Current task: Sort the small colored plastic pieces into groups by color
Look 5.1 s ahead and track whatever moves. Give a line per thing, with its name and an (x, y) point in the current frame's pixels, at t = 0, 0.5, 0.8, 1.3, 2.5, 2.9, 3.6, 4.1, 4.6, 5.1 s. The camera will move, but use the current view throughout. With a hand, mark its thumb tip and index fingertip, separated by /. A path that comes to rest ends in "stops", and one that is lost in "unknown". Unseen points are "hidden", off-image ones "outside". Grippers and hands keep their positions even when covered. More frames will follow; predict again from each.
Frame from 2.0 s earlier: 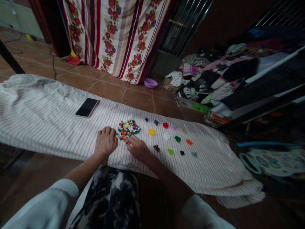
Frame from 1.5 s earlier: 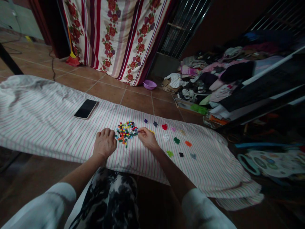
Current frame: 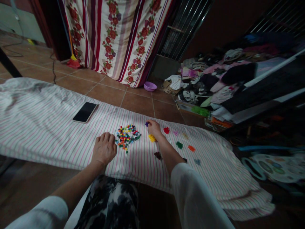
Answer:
dark purple plastic bead: hidden hidden hidden (132, 125) (144, 122) (145, 123) hidden hidden hidden hidden
light blue-gray plastic bead: hidden hidden hidden hidden hidden hidden hidden hidden (133, 127) (139, 123)
right hand: (150, 125)/(145, 122) (148, 124)/(144, 122) (137, 125)/(134, 125) (133, 126)/(131, 126) (145, 123)/(143, 120) (145, 124)/(143, 124) (138, 127)/(135, 127) (136, 128)/(133, 128) (136, 128)/(133, 127) (140, 126)/(137, 124)

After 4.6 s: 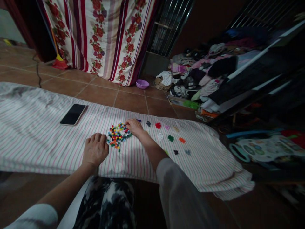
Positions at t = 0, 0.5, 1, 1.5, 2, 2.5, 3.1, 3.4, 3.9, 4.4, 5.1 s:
light blue-gray plastic bead: (125, 125) (130, 121) (181, 141) (186, 149) (185, 150) hidden hidden hidden hidden hidden hidden
right hand: (128, 125)/(125, 125) (132, 123)/(129, 122) (185, 143)/(181, 140) (188, 152)/(184, 149) (187, 152)/(183, 150) (190, 151)/(187, 149) (143, 137)/(139, 137) (132, 136)/(128, 135) (132, 134)/(129, 135) (130, 133)/(129, 134) (133, 136)/(131, 133)

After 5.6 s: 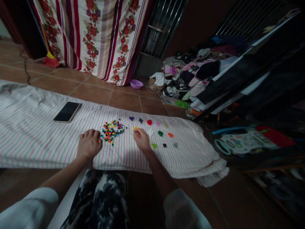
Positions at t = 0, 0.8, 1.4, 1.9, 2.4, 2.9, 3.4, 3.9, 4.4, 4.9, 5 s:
light blue-gray plastic bead: (134, 132) (160, 141) (178, 147) hidden hidden hidden hidden hidden hidden hidden hidden
dark gray plastic bead: (126, 128) (126, 128) (126, 128) (126, 128) (126, 128) (127, 128) (140, 120) (142, 120) hidden hidden hidden

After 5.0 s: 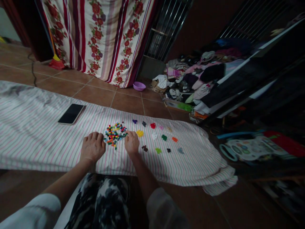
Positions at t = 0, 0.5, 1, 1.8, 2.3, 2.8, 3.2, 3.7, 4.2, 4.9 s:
dark gray plastic bead: hidden hidden (125, 130) (137, 126) (144, 123) (146, 124) hidden hidden hidden hidden
dark gray plastic bead: hidden hidden hidden hidden hidden hidden hidden (127, 125) (128, 126) (146, 123)

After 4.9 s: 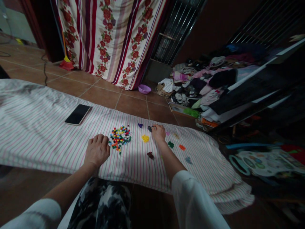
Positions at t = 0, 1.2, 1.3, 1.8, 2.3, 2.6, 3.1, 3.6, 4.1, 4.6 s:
dark gray plastic bead: hidden hidden hidden hidden hidden (127, 131) (129, 129) (151, 131) stops
right hand: (153, 128)/(152, 126) (149, 130)/(147, 130) (147, 129)/(144, 129) (131, 131)/(127, 132) (129, 132)/(126, 131) (128, 132)/(126, 131) (131, 129)/(130, 129) (153, 133)/(151, 131) stops

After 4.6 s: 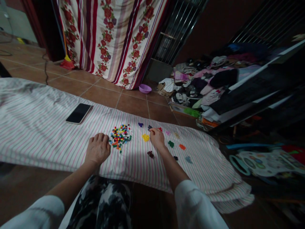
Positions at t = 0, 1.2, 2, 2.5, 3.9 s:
dark gray plastic bead: hidden (126, 128) (140, 126) hidden (153, 129)
right hand: (152, 132)/(149, 131) (127, 128)/(127, 129) (142, 129)/(140, 126) unknown

